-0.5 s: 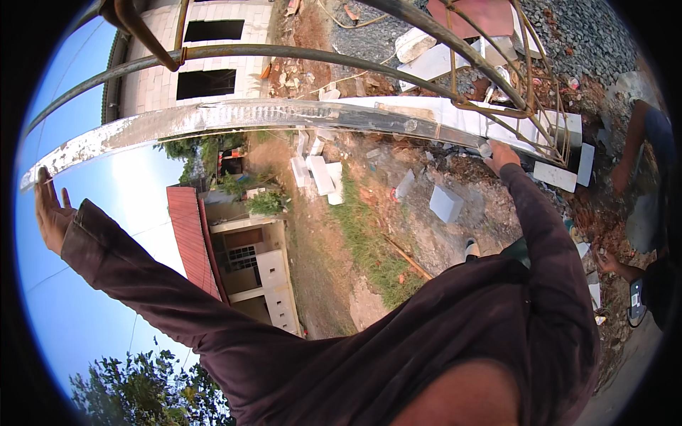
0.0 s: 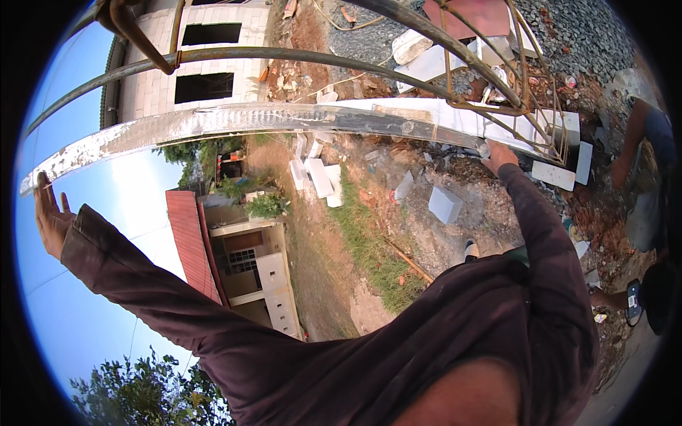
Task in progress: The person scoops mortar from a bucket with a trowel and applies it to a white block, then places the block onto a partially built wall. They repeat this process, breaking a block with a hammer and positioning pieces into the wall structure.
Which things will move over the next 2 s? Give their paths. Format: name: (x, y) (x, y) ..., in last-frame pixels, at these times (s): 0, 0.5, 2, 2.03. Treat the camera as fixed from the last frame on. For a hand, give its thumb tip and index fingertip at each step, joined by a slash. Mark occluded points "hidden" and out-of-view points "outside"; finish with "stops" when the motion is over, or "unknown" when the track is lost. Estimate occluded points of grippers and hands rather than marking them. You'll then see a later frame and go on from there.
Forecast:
metal plumb bob with string: (484, 150) (494, 144) (436, 223) (425, 229)
left hand: (36, 195)/(38, 180) (36, 199)/(39, 179) (167, 237)/(176, 223) (183, 235)/(192, 223)
right hand: (486, 163)/(489, 141) (487, 161)/(490, 141) (480, 208)/(499, 195) (468, 212)/(488, 192)

